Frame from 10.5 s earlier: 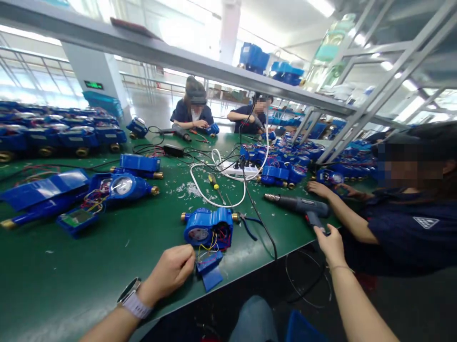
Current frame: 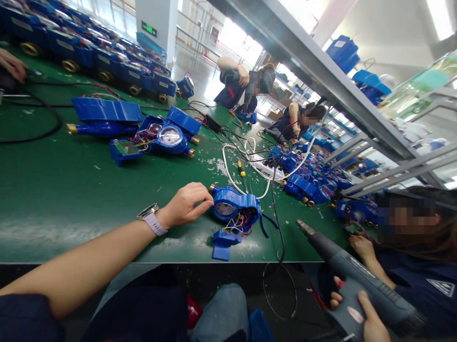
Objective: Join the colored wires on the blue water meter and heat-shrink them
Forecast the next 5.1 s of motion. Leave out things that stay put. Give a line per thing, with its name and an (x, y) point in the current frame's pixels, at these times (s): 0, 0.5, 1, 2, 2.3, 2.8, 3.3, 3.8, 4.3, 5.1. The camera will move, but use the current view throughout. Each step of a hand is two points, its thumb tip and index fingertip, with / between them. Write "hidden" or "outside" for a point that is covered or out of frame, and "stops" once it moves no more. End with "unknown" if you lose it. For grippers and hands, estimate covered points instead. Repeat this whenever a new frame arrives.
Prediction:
dark gray heat gun: (361, 283) (318, 235) (315, 230) (307, 219) stops
left hand: (212, 202)/(211, 206) (213, 201)/(210, 205) (213, 202)/(210, 208) (218, 213)/(211, 218) (217, 213)/(212, 220) (216, 227)/(215, 229) (222, 230)/(220, 234) (221, 225)/(219, 229) (224, 240)/(225, 231) (228, 235)/(226, 237)
right hand: (353, 293)/(341, 283) (309, 244)/(312, 242) unknown

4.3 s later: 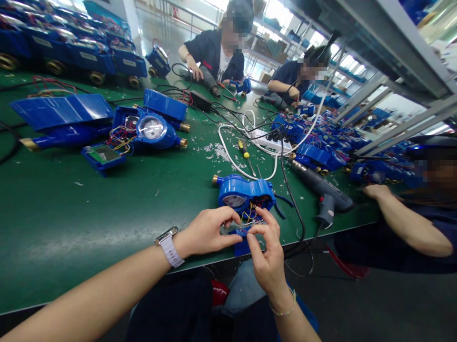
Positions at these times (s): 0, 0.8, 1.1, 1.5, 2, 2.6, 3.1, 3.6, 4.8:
left hand: (240, 237)/(238, 227) (243, 231)/(241, 233) (243, 231)/(240, 232) (242, 229)/(240, 231) (242, 228)/(238, 231) (237, 213)/(228, 215) (241, 230)/(239, 234) (245, 234)/(249, 233) (241, 231)/(243, 232)
right hand: (252, 233)/(249, 236) (251, 231)/(249, 234) (267, 234)/(262, 243) (252, 229)/(248, 231) (260, 225)/(256, 227) (256, 233)/(254, 227) (248, 231)/(242, 229) (254, 229)/(250, 234) (258, 229)/(252, 227)

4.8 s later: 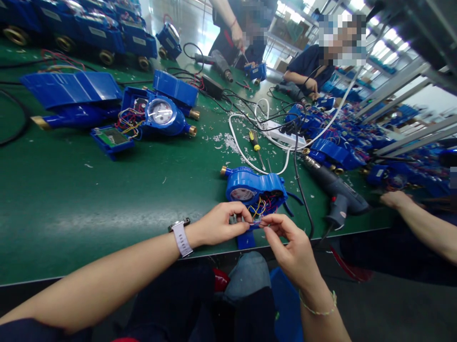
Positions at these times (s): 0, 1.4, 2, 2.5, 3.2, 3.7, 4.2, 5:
small blue circuit module with flap: (247, 235) (247, 236) (250, 232) (242, 233) (239, 229) stops
left hand: (249, 226)/(251, 227) (251, 223)/(248, 228) (250, 222)/(249, 225) (251, 220)/(249, 222) (251, 216)/(247, 219) (251, 217)/(250, 220) (246, 213)/(247, 216) (249, 214)/(247, 218)
right hand: (267, 226)/(261, 223) (256, 224)/(254, 230) (271, 220)/(265, 228) (258, 220)/(254, 224) (259, 216)/(256, 218) (256, 216)/(253, 220) (261, 215)/(256, 219) (259, 217)/(255, 216)

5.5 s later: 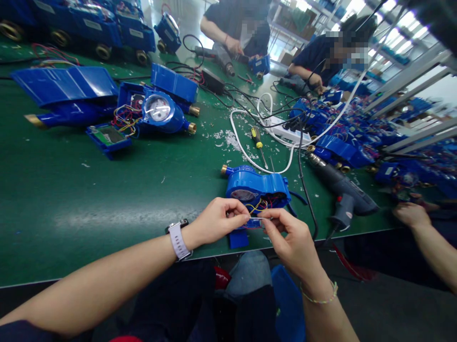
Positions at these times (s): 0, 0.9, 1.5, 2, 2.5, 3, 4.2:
small blue circuit module with flap: (242, 233) (243, 237) (248, 236) (248, 240) stops
left hand: (251, 219)/(248, 224) (251, 220)/(248, 227) (242, 220)/(248, 226) (248, 230)/(250, 231) (250, 224)/(251, 231) (248, 226)/(248, 232) (247, 224)/(246, 233)
right hand: (263, 219)/(259, 219) (255, 221)/(253, 228) (260, 231)/(257, 227) (257, 230)/(255, 234) (256, 227)/(250, 227) stops

